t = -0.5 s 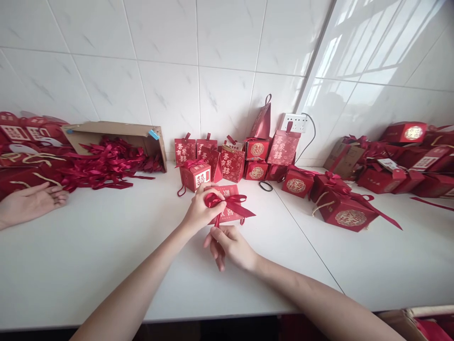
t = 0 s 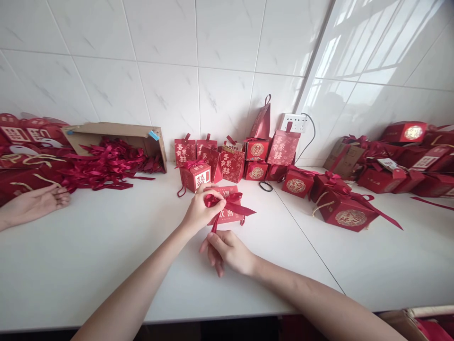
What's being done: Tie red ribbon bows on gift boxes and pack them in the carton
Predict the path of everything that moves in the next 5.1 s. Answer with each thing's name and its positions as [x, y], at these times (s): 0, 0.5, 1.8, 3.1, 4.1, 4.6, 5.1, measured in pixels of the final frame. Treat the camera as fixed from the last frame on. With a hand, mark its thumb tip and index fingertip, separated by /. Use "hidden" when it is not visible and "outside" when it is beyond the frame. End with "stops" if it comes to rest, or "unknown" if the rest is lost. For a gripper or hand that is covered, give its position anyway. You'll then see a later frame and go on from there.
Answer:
right hand: [204, 231]/[202, 255] [204, 231]/[202, 254] [238, 216]/[245, 227] [244, 203]/[249, 210] [208, 239]/[213, 256] [234, 196]/[238, 202] [239, 193]/[244, 201]

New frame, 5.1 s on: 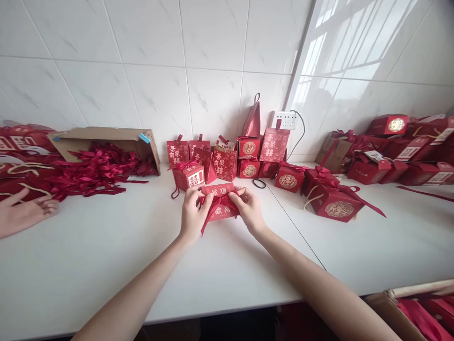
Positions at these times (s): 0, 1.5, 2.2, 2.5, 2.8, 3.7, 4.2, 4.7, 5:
left hand: [209, 194]/[206, 201] [218, 201]/[218, 202] [218, 201]/[219, 202] [220, 203]/[221, 203] [220, 204]/[220, 205] [223, 203]/[221, 204] [210, 196]/[207, 208] stops
right hand: [230, 192]/[237, 199] [213, 226]/[206, 227] [237, 194]/[238, 201] [236, 211]/[245, 213] [242, 222]/[251, 221] [228, 198]/[238, 201] [234, 196]/[239, 204] [237, 194]/[243, 202] [238, 192]/[245, 196]

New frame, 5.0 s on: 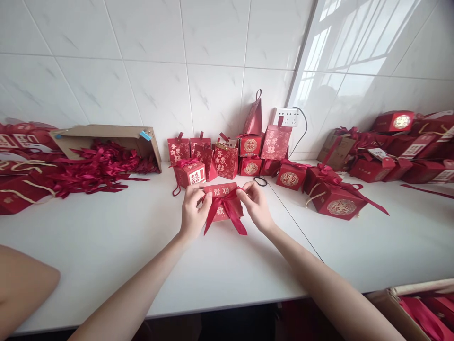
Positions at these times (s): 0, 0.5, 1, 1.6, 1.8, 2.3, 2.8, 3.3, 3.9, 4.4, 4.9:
left hand: [208, 193]/[205, 206] [210, 191]/[207, 201] [220, 200]/[222, 201] [219, 201]/[221, 203] [219, 201]/[220, 203] [220, 201]/[221, 201] [220, 201]/[214, 186] [211, 194]/[209, 201] [210, 193]/[208, 199] [211, 192]/[208, 197] [216, 194]/[219, 198]
right hand: [239, 190]/[246, 193] [215, 222]/[210, 223] [216, 225]/[210, 229] [212, 234]/[206, 235] [212, 234]/[206, 237] [226, 210]/[232, 209] [229, 192]/[237, 200] [232, 190]/[239, 199] [237, 187]/[243, 192] [219, 223]/[213, 224] [211, 249]/[206, 237]

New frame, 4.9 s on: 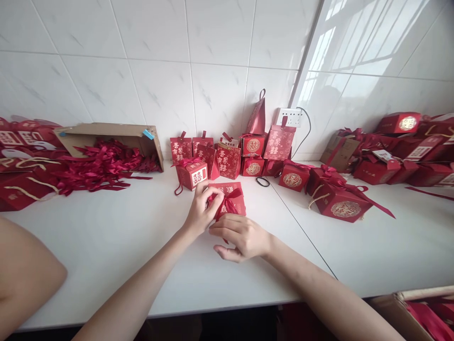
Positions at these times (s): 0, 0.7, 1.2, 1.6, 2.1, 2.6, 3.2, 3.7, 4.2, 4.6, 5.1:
left hand: [219, 194]/[222, 198] [223, 197]/[224, 198] [213, 202]/[226, 197] [221, 200]/[225, 199] [225, 200]/[226, 203] [226, 201]/[227, 203] [226, 201]/[226, 201] [231, 207]/[219, 188] [218, 195]/[215, 200] [215, 194]/[213, 203] [214, 195]/[211, 204]
right hand: [214, 248]/[209, 237] [210, 279]/[218, 273] [232, 223]/[248, 234] [239, 231]/[241, 240] [244, 237]/[243, 245] [250, 238]/[248, 247] [255, 236]/[260, 237] [239, 193]/[249, 205] [238, 189]/[250, 202] [240, 189]/[241, 198] [243, 186]/[241, 195]

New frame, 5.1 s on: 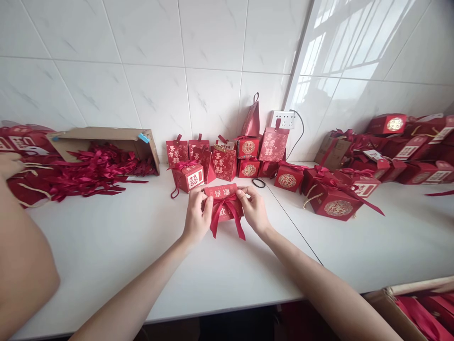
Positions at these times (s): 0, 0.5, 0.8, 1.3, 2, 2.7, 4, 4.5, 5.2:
red gift box with ribbon bow: [223, 203] [225, 202] [227, 200] [231, 193] [226, 202] [225, 201] [226, 203] [226, 203] [224, 195]
left hand: [209, 197]/[207, 206] [211, 196]/[208, 198] [222, 207]/[216, 203] [229, 231]/[222, 241] [209, 196]/[209, 200] [204, 198]/[204, 193] [216, 207]/[209, 212] [212, 205]/[207, 212] [229, 216]/[228, 218]
right hand: [238, 188]/[236, 197] [226, 223]/[231, 178] [226, 214]/[234, 176] [231, 208]/[240, 173] [226, 220]/[227, 182] [229, 220]/[228, 182] [227, 217]/[233, 178] [228, 225]/[232, 177] [220, 214]/[238, 173]

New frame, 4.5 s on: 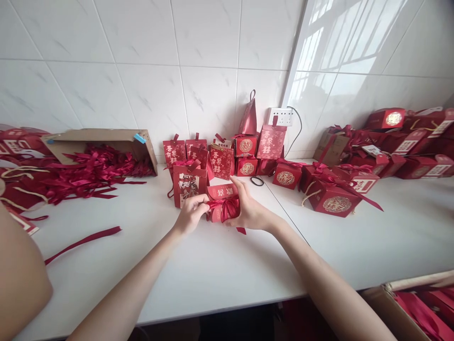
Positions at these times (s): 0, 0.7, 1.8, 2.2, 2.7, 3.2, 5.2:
left hand: [209, 205]/[204, 212] [226, 215]/[225, 218] [224, 225]/[223, 228] stops
right hand: [225, 224]/[228, 176] [217, 214]/[234, 172] [218, 216]/[242, 173] [219, 217]/[242, 173] [213, 223]/[238, 173] [214, 223]/[236, 174] unknown

